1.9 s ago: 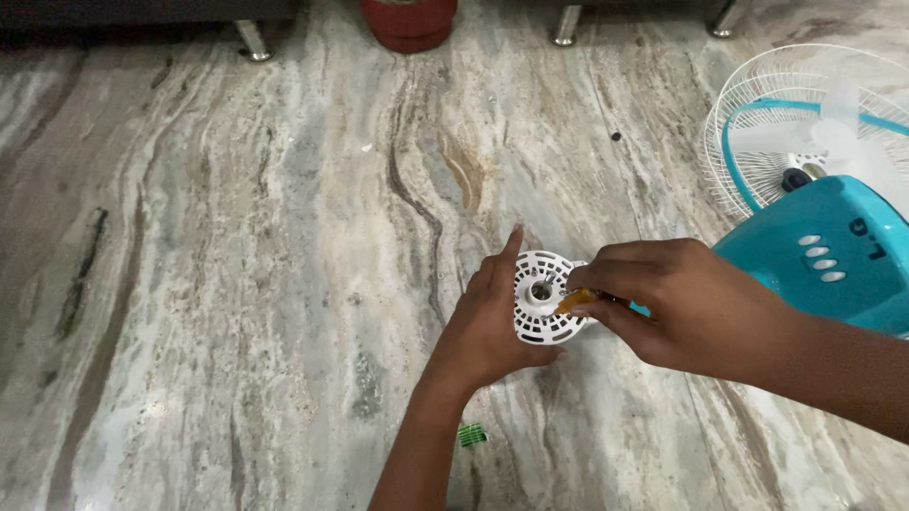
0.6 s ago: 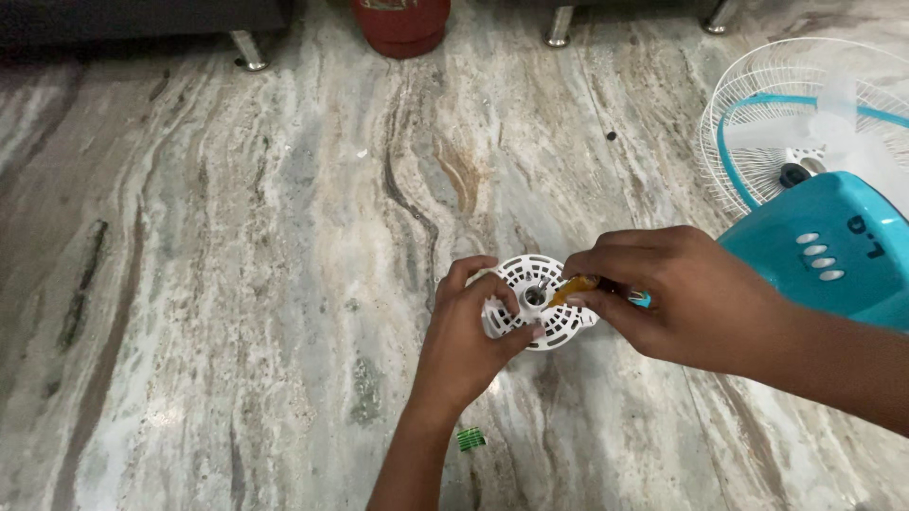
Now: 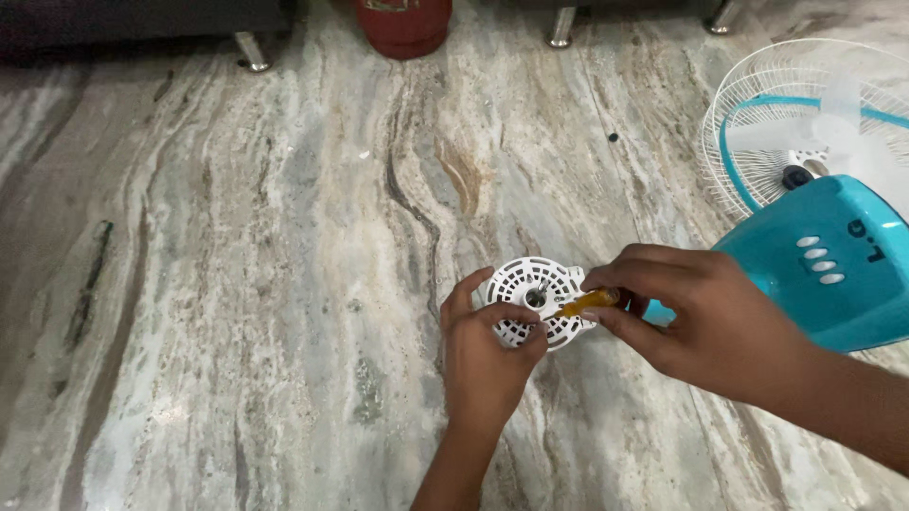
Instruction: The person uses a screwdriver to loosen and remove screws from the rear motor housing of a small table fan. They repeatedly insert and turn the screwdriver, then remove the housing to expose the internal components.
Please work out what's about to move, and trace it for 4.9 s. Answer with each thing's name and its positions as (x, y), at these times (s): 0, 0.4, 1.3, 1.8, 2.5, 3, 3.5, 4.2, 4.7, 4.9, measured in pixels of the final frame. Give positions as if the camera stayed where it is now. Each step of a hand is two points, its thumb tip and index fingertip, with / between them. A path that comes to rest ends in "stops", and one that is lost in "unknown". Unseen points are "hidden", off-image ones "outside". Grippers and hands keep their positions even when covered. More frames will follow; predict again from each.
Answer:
yellow screwdriver: (589, 301) (584, 294) (585, 303) (576, 304) (542, 312) (552, 316) (465, 270) (438, 233) (522, 233) (544, 258)
left hand: (541, 333)/(534, 320) (536, 347)/(532, 330) (536, 347)/(531, 331) (536, 346)/(531, 332) (532, 349)/(529, 331) (533, 351)/(528, 329) (537, 344)/(529, 325) (445, 256)/(424, 227) (496, 270)/(495, 258) (523, 290)/(515, 275)
right hand: (604, 319)/(593, 284) (576, 312)/(580, 291) (579, 323)/(575, 302) (568, 325)/(566, 305) (577, 325)/(534, 290) (530, 342)/(567, 312) (544, 326)/(526, 293) (553, 227)/(548, 222) (542, 242)/(531, 204) (555, 259)/(540, 243)

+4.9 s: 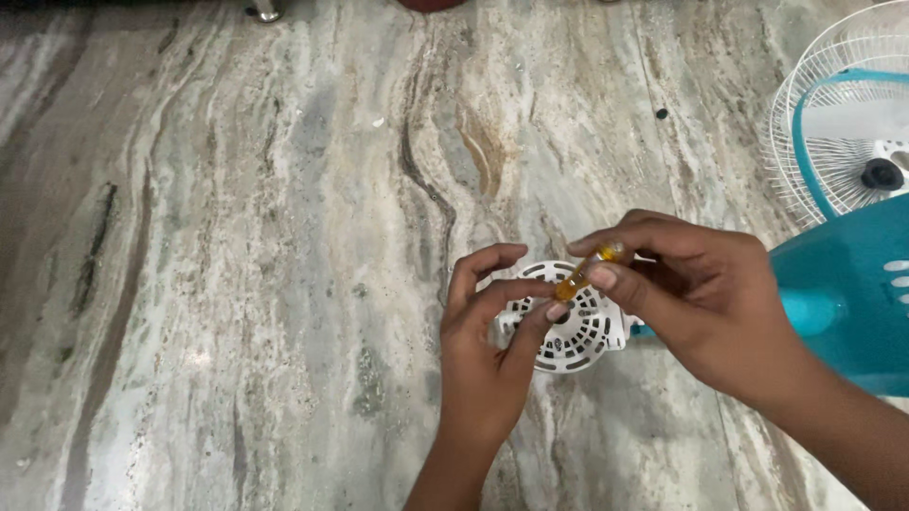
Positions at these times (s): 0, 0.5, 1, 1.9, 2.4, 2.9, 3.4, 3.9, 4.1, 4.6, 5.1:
yellow screwdriver: (585, 273) (651, 317) (651, 321) (597, 358) (671, 350) (663, 354) (634, 355) (630, 339) (621, 348) (624, 362) (600, 359)
teal table fan body with white motor housing: (562, 317) (557, 318) (560, 325) (547, 294) (569, 315) (567, 320) (568, 319) (570, 321) stops
left hand: (555, 309)/(548, 289) (558, 363)/(555, 348) (545, 341)/(542, 334) (535, 332)/(537, 323) (582, 359)/(516, 273) (600, 373)/(537, 281) (608, 370)/(530, 279) (602, 373)/(530, 280) (601, 373)/(531, 280) (597, 374)/(534, 281) (604, 379)/(539, 282)
right hand: (599, 277)/(581, 254) (674, 312)/(665, 290) (679, 328)/(673, 305) (558, 358)/(531, 330) (618, 353)/(610, 336) (602, 364)/(604, 353) (593, 353)/(590, 339) (588, 357)/(588, 338) (578, 356)/(580, 339) (582, 372)/(587, 352) (593, 371)/(597, 368)

